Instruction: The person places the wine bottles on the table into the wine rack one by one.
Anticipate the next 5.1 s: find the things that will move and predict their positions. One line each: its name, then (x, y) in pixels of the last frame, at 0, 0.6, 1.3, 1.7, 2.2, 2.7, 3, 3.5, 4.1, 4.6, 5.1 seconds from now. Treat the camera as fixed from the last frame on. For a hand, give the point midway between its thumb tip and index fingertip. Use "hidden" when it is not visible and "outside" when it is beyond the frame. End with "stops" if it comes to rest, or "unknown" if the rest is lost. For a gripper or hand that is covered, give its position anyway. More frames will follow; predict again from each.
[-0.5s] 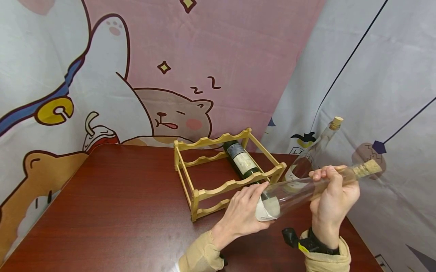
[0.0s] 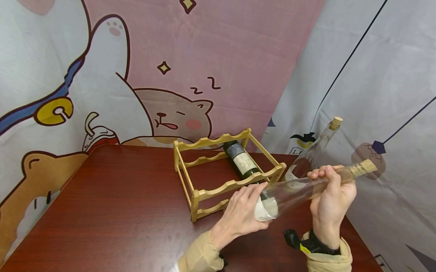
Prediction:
clear corked wine bottle with white and yellow label: (287, 198) (281, 194) (273, 190) (271, 190) (271, 192) (271, 195) (272, 197) (272, 203) (273, 208) (275, 210) (280, 211)
left hand: (271, 205) (267, 202) (260, 198) (259, 197) (259, 199) (261, 201) (263, 202) (263, 206) (265, 212) (268, 214) (270, 201)
right hand: (333, 168) (328, 165) (315, 183) (319, 184) (306, 182) (307, 182) (309, 185) (313, 198) (314, 209) (315, 213) (321, 220)

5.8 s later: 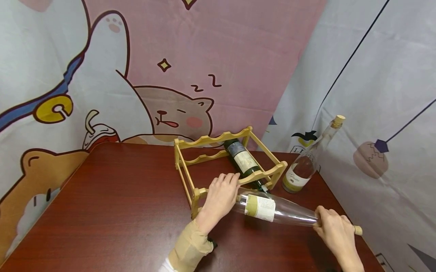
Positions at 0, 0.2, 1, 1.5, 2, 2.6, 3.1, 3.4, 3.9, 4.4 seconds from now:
clear corked wine bottle with white and yellow label: (282, 211) (281, 211) (271, 206) (259, 201) (249, 195) (242, 190) (237, 185) (235, 182) (233, 178) (230, 174)
left hand: (241, 180) (240, 180) (234, 183) stops
right hand: (321, 224) (319, 225) (306, 231) (293, 226) (280, 222) (271, 217) (264, 211) (259, 210) (255, 207) (250, 204)

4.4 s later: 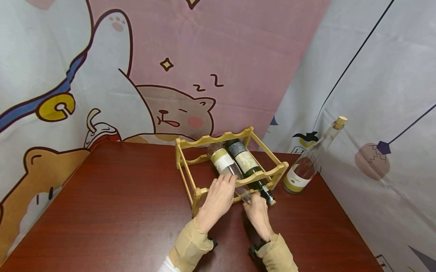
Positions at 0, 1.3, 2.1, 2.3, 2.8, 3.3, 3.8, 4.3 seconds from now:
right hand: (251, 204) (246, 197) (243, 194) stops

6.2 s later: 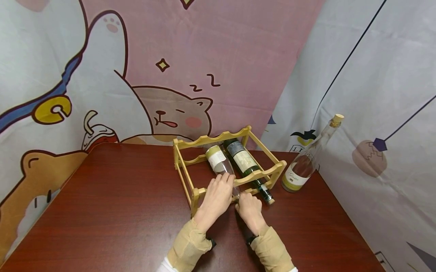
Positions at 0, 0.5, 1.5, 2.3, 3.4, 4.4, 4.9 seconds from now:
right hand: (242, 205) (241, 206) (237, 206) (236, 204) (238, 205) (249, 194) (277, 173)

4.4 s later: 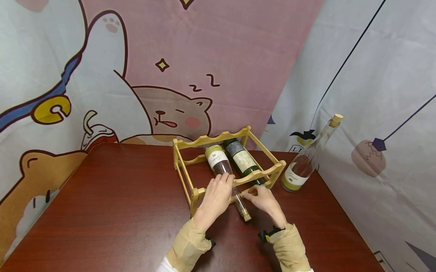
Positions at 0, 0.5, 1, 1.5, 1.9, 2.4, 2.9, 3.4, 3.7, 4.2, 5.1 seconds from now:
clear corked wine bottle with white and yellow label: (307, 157) (307, 157) (307, 157) (307, 157) (307, 157) (307, 157) (308, 158) (308, 157) (308, 157) (310, 159) (319, 155)
right hand: (249, 194) (277, 173) (307, 153) (330, 139) (332, 132) (328, 128) (325, 129) (326, 128) (328, 129) (330, 130) (345, 121)

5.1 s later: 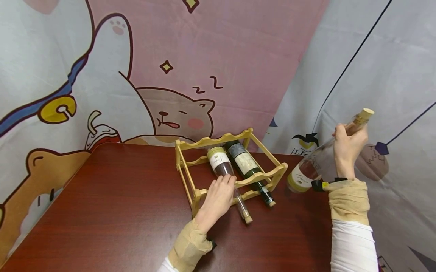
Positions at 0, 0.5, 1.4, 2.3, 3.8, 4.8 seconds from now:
clear corked wine bottle with white and yellow label: (321, 158) (316, 162) (306, 171) (295, 177) (285, 184) (283, 185)
left hand: (235, 185) (235, 184) (248, 182) (265, 192) stops

